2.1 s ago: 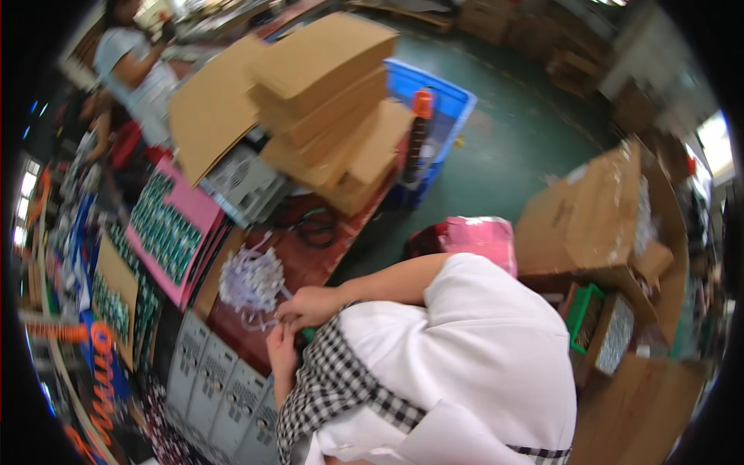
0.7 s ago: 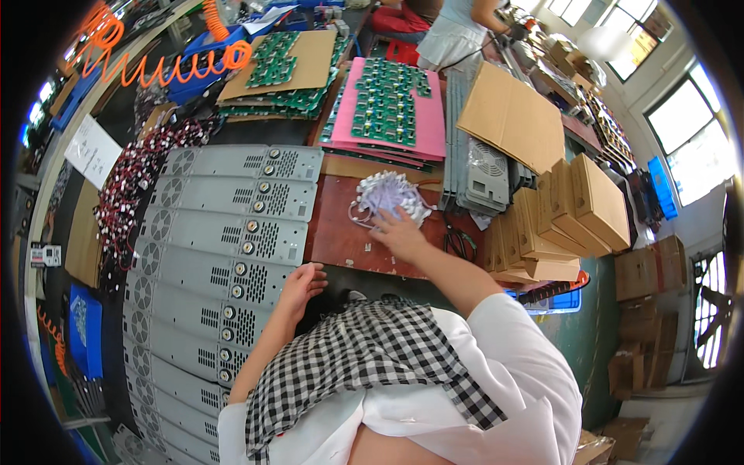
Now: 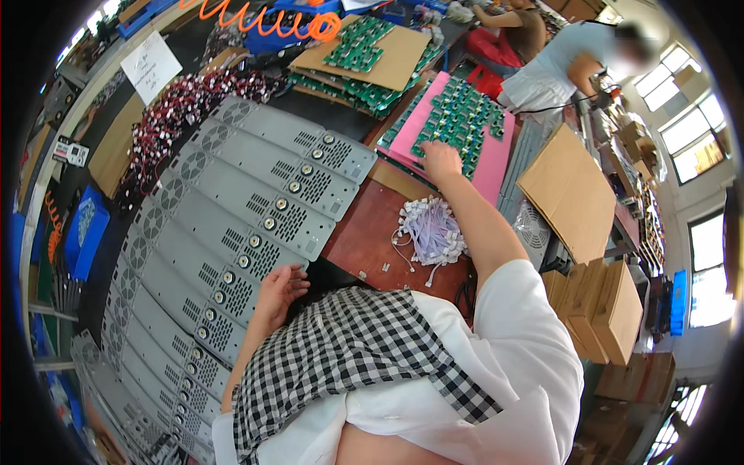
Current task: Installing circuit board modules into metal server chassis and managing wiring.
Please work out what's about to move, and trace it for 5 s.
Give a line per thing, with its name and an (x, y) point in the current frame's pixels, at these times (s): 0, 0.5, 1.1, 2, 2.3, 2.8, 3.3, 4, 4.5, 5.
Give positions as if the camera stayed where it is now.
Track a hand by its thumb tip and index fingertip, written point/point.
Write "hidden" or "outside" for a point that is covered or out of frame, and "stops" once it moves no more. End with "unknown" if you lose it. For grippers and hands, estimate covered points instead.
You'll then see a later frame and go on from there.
green circuit board: (425, 134) (302, 232) (263, 283) (292, 249) (292, 256) (301, 267) (316, 246) (294, 238) (293, 243) (313, 238)
white ribbon cable: hidden hidden (398, 245) (338, 262) (320, 278) (326, 294) (328, 284) (334, 238) (330, 248) (340, 265)
white ribbon cable: hidden hidden hidden hidden hidden hidden hidden (424, 210) (422, 217) (375, 254)
left hand: (286, 266)/(298, 268) (303, 249)/(304, 233) (237, 257)/(268, 257) (258, 225)/(298, 228) (261, 230)/(302, 242) (273, 241)/(314, 256) (280, 237)/(315, 251) (252, 227)/(285, 234) (253, 233)/(290, 240) (287, 219)/(319, 238)
right hand: (422, 160)/(423, 152) (295, 247)/(294, 240) (410, 263)/(404, 261) (336, 271)/(333, 261) (319, 283)/(333, 298) (330, 301)/(334, 312) (326, 296)/(333, 294) (418, 217)/(427, 217) (421, 223)/(427, 216) (354, 238)/(366, 259)

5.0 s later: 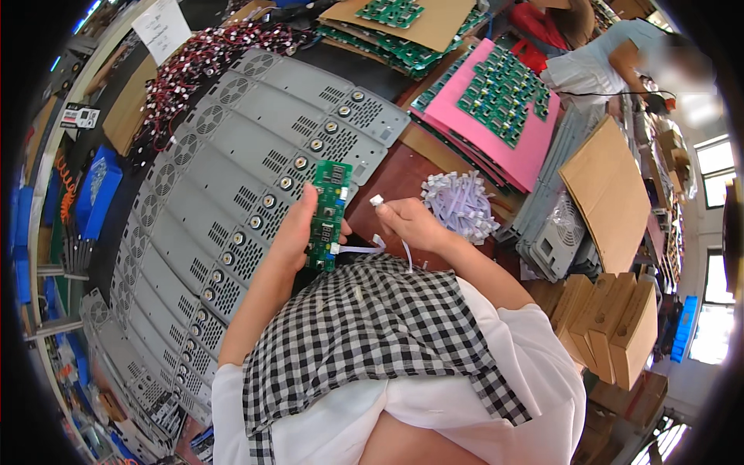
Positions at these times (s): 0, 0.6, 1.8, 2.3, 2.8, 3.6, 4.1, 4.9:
green circuit board: (329, 215) (325, 230) (147, 345) (176, 358) stops
green circuit board: hidden hidden (505, 115) (414, 124) (312, 216) (302, 213) (319, 211) (321, 220)
white ribbon cable: (359, 249) (348, 265) (168, 328) (175, 333) stops
white ribbon cable: (400, 234) (361, 223) (147, 302) (160, 321) stops
white ribbon cable: hidden hidden hidden hidden hidden (475, 167) (370, 206) (349, 250)
left hand: (304, 183)/(338, 206) (311, 201)/(340, 225) (122, 326)/(136, 322) (170, 260)/(168, 253) (277, 189)/(313, 192) (267, 184)/(302, 186) (284, 181)/(323, 189) (292, 188)/(331, 204)
right hand: (377, 209)/(388, 232) (350, 222)/(359, 235) (499, 138)/(504, 127) (430, 156)/(433, 151) (417, 192)/(419, 179) (487, 149)/(482, 145) (367, 205)/(365, 202) (349, 244)/(350, 254)

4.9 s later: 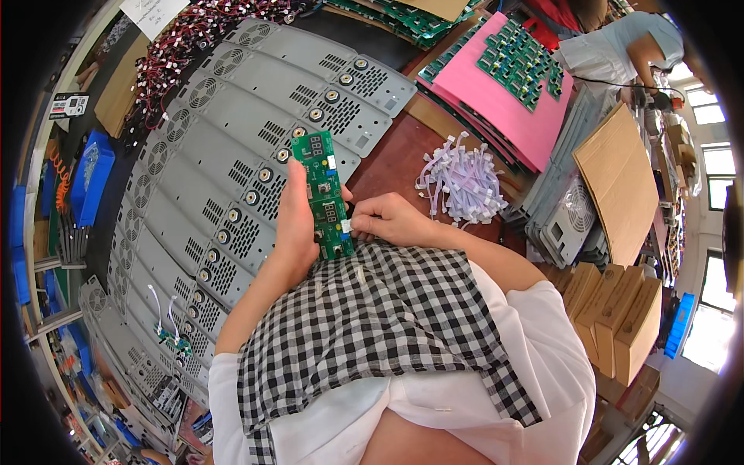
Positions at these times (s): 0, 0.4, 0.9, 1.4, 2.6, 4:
green circuit board: (323, 195) (323, 200) (269, 202) (263, 217) (301, 206) (322, 213)
white ribbon cable: (352, 227) (347, 232) (336, 218) (329, 225) (356, 225) (351, 251)
white ribbon cable: hidden hidden hidden (425, 215) (377, 197) (365, 190)
left hand: (291, 161)/(334, 178) (287, 165)/(333, 186) (232, 173)/(263, 182) (226, 188)/(257, 192) (265, 172)/(310, 182) (295, 180)/(335, 200)
right hand: (353, 221)/(354, 231) (346, 231)/(353, 235) (425, 218)/(423, 219) (438, 222)/(426, 211) (351, 186)/(348, 192) (343, 209)/(357, 199)

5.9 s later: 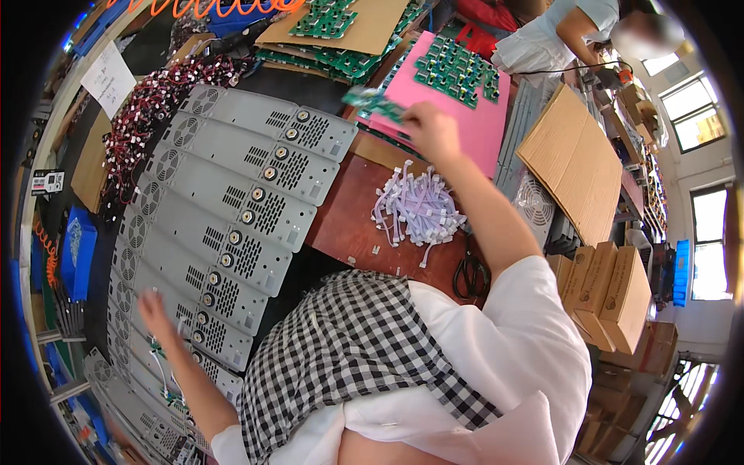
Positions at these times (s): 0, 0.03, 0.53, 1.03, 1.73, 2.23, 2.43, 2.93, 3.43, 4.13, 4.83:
green circuit board: (377, 106) (358, 116) (253, 250) (250, 252) (272, 233) (276, 239) (269, 239) (284, 253) (286, 257) (254, 252) (266, 255)
white ribbon cable: hidden hidden hidden (378, 182) (316, 236) (314, 255) (305, 260) (310, 282) (313, 285) (305, 247) (314, 255)
left hand: (153, 300)/(147, 298) (164, 281)/(160, 273) (228, 236)/(258, 229) (219, 237)/(245, 236) (241, 219)/(268, 223) (241, 231)/(269, 239) (232, 229)/(259, 236) (260, 239)/(278, 249) (263, 241)/(282, 253) (225, 237)/(254, 245) (233, 240)/(265, 248)
right hand: (410, 124)/(407, 118) (395, 131)/(391, 125) (330, 240)/(320, 236) (383, 182)/(379, 180) (309, 256)/(306, 252) (302, 266)/(310, 273) (298, 272)/(307, 282) (305, 291)/(311, 296) (309, 290)/(310, 297) (357, 223)/(358, 218) (406, 119)/(395, 116)

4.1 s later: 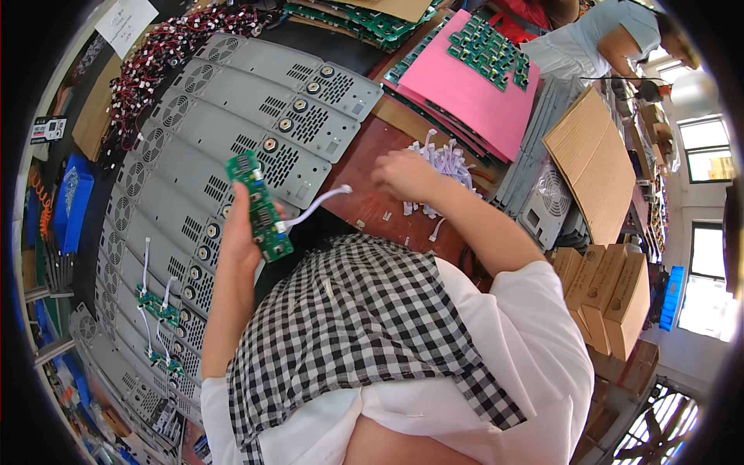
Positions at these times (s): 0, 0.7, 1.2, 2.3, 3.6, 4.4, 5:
green circuit board: (259, 206) (271, 210) (293, 208) (310, 224) (149, 246) stops
green circuit board: hidden hidden hidden hidden (453, 56) (284, 207) (270, 197)
white ribbon cable: (316, 205) (324, 215) (333, 237) (357, 252) (161, 208) stops
white ribbon cable: hidden (427, 99) (338, 197) (335, 202) (141, 212) stops
white ribbon cable: hidden hidden hidden hidden hidden (429, 163) (471, 131)
left hand: (234, 183)/(264, 195) (242, 187)/(276, 199) (268, 186)/(296, 200) (273, 201)/(317, 220) (171, 209)/(168, 206) (245, 181)/(285, 182) (254, 173)/(271, 175)
right hand: (375, 185)/(375, 181) (440, 89)/(429, 84) (329, 197)/(320, 194) (317, 209)/(293, 175) (473, 76)/(471, 75) (424, 171)/(421, 160) (478, 109)/(478, 104)

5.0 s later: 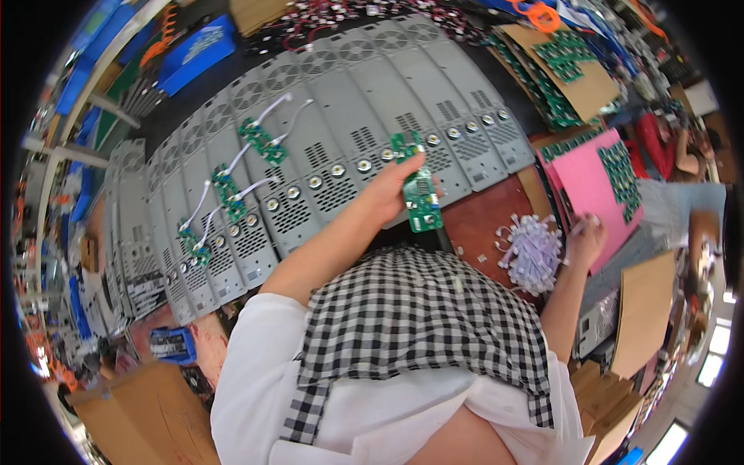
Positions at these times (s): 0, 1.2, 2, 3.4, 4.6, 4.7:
green circuit board: (416, 181) (444, 210) (436, 212) (433, 206) (450, 229) (449, 233)
white ribbon cable: (575, 231) (439, 246) (426, 246) (468, 250) (477, 278) (476, 279)
white ribbon cable: hidden hidden hidden (514, 238) (499, 247) (499, 248)
left hand: (420, 154)/(427, 165) (458, 198)/(457, 199) (448, 198)/(445, 201) (430, 170)/(442, 195) (457, 189)/(468, 214) (459, 191)/(470, 217)
right hand: (590, 218)/(591, 214) (437, 256)/(441, 250) (422, 251)/(424, 251) (514, 199)/(514, 195) (482, 219)/(479, 186) (483, 223)/(476, 187)

